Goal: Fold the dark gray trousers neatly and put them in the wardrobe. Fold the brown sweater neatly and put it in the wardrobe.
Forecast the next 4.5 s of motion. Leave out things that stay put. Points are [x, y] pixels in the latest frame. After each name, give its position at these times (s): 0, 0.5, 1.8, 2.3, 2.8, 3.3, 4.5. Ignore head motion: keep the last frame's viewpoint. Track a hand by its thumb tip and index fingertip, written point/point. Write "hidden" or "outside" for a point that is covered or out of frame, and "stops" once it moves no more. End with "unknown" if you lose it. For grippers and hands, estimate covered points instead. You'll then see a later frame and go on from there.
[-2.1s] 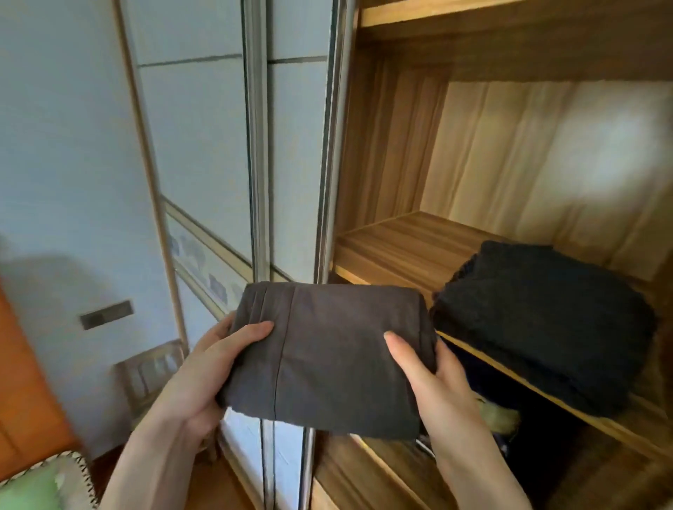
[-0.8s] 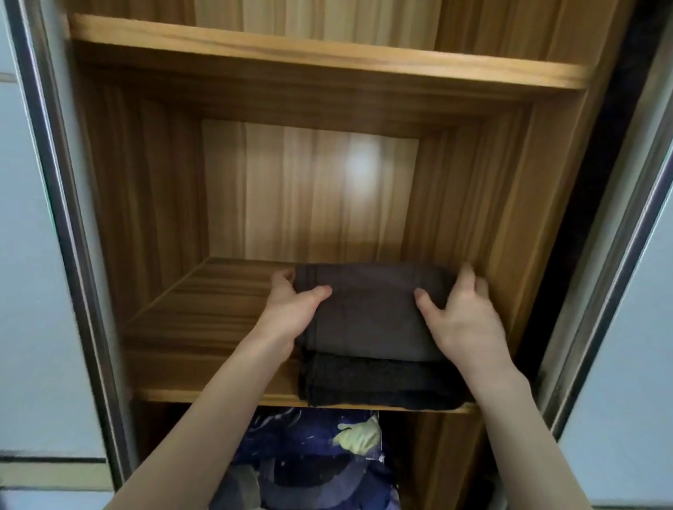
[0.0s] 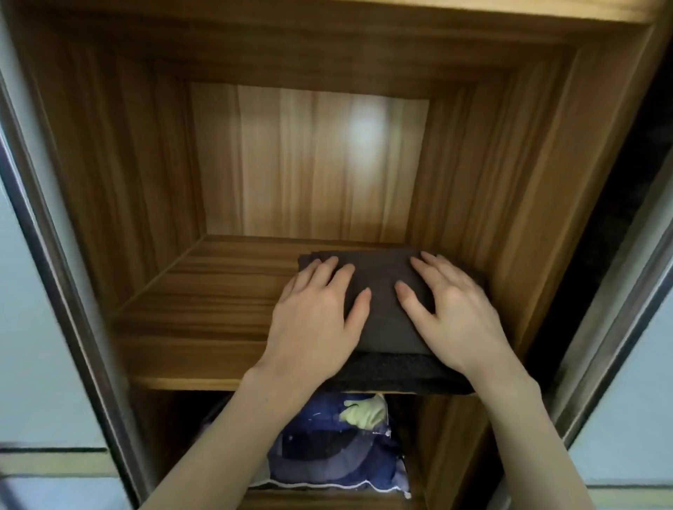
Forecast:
left hand: [363, 289]/[348, 263] [393, 371]/[389, 334] outside outside outside unknown
right hand: [400, 283]/[413, 255] [460, 435]/[502, 380] unknown

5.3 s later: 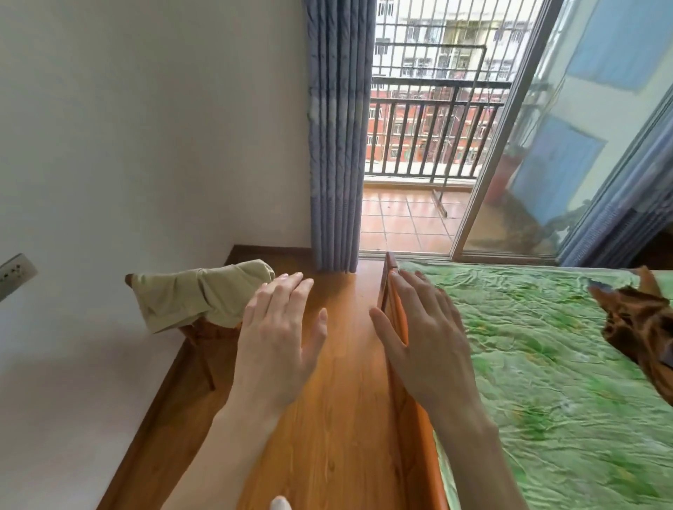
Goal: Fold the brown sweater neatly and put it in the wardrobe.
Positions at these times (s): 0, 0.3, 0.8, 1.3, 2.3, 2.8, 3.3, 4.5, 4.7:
left hand: [323, 308]/[308, 283] [303, 219]/[296, 207] [336, 166]/[332, 156] [388, 130]/[386, 124] [429, 103]/[431, 98] [485, 112]/[491, 108] [557, 117]/[565, 115] outside outside
right hand: [375, 308]/[393, 273] [343, 219]/[358, 203] [359, 167]/[373, 157] [411, 128]/[423, 127] [446, 107]/[459, 106] [497, 115]/[511, 116] [566, 125]/[583, 127] [672, 173]/outside outside

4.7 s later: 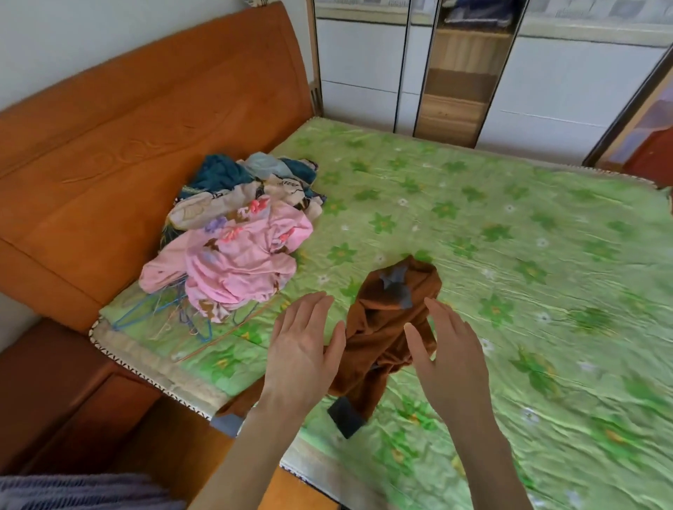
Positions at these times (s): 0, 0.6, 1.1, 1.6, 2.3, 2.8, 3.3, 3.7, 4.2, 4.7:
brown sweater with gray collar: [381, 326] [381, 326] [385, 322] [371, 321] [372, 262] [418, 255] [429, 254] [429, 241] [397, 236] [392, 227]
left hand: [337, 323]/[327, 300] [377, 295]/[376, 287] [368, 302]/[369, 302] [327, 306]/[323, 311] [396, 278]/[399, 281] [419, 228]/[410, 249] [460, 170]/[473, 183] [440, 153]/[452, 167] [448, 182]/[433, 179] [434, 111]/[438, 106]
right hand: [409, 328]/[425, 301] [405, 311]/[420, 300] [399, 330]/[414, 325] [408, 337]/[437, 347] [414, 252]/[421, 261] [476, 162]/[476, 161] [519, 202]/[512, 212] [493, 199]/[489, 219] [481, 136]/[478, 140] [419, 278]/[423, 289]

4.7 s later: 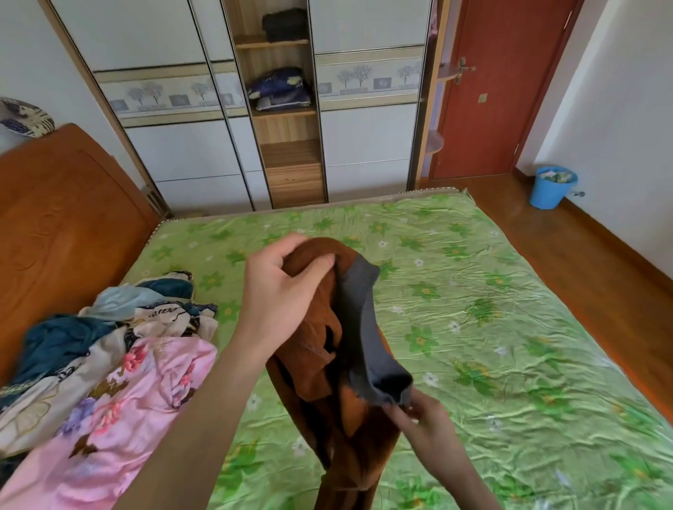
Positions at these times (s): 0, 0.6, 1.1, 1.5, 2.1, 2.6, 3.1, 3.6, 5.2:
brown sweater with gray collar: [334, 373] [368, 355] [396, 342] [395, 237] [384, 285] [378, 379] [356, 419] [357, 402] [360, 414]
left hand: [327, 254]/[331, 252] [280, 283]/[278, 278] [290, 252]/[302, 257] [276, 148]/[286, 160] [272, 192]/[279, 218] [271, 282]/[270, 288] [307, 346]/[303, 359] [327, 350]/[322, 344] [411, 385]/[406, 374]
right hand: [379, 401]/[383, 402] [453, 214]/[458, 236] [487, 194]/[492, 208] [492, 101]/[500, 119] [521, 146]/[512, 180] [456, 251]/[456, 259] [400, 335]/[405, 340] [380, 339]/[379, 334] [455, 395]/[453, 396]

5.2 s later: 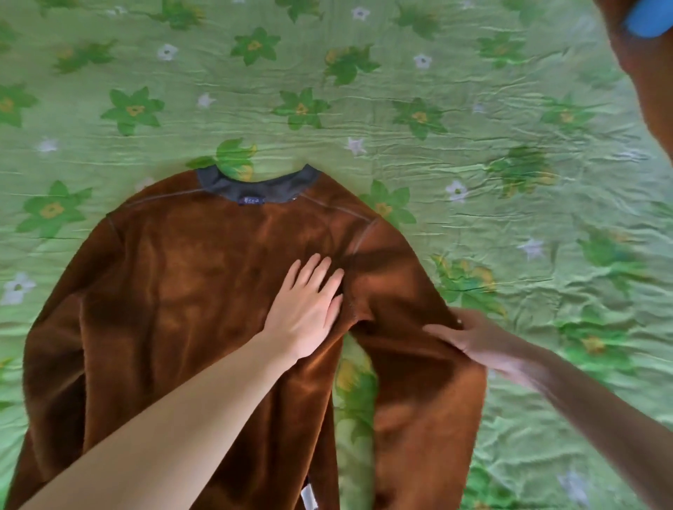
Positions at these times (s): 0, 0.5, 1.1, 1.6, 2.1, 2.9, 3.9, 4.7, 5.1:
brown sweater with gray collar: [216, 342] [238, 319] [275, 327] [267, 320] [274, 309] [302, 314] [247, 332] [233, 345] [222, 345]
left hand: [339, 294]/[337, 270] [372, 249]/[405, 214] [382, 216]/[378, 196] [433, 273]/[421, 265] [438, 298]/[428, 263] [426, 239]/[418, 233] [398, 261]/[415, 277] [140, 264]/[126, 269] [123, 253]/[120, 268]
right hand: [424, 326]/[418, 325] [497, 330]/[501, 343] [556, 347]/[557, 361] [582, 394]/[570, 348] outside [654, 354]/[650, 355] [505, 262]/[503, 259] [274, 283]/[288, 251] [277, 288]/[298, 256]

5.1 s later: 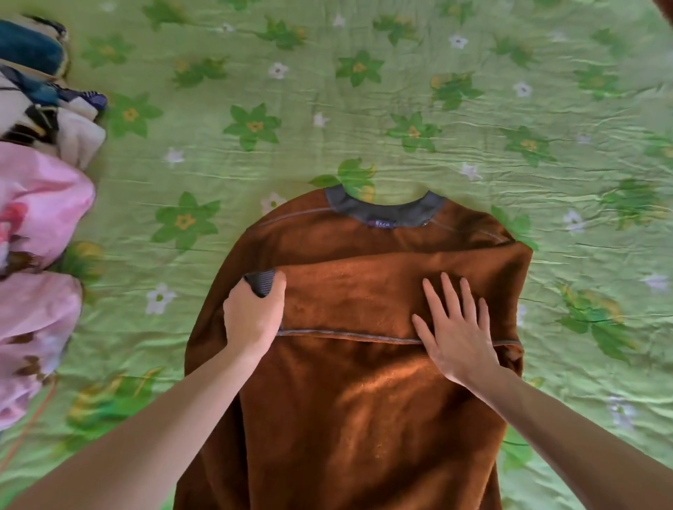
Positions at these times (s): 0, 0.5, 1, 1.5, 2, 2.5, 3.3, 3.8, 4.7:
brown sweater with gray collar: [373, 368] [368, 376] [332, 381] [322, 377] [279, 387] [251, 385] [272, 394] [352, 371] [375, 361]
left hand: [275, 270]/[267, 284] [231, 334]/[230, 330] [187, 384]/[199, 369] [103, 446]/[116, 423] [11, 446]/[5, 435] outside [8, 358]/[16, 371] [218, 260]/[211, 285] [240, 258]/[229, 261]
right hand: [419, 311]/[430, 279] [266, 309]/[253, 276] [187, 282]/[207, 275] [211, 269]/[223, 261] [55, 380]/[73, 370] [68, 310]/[78, 284] [51, 378]/[35, 330] [398, 260]/[394, 243] [470, 280]/[481, 285]

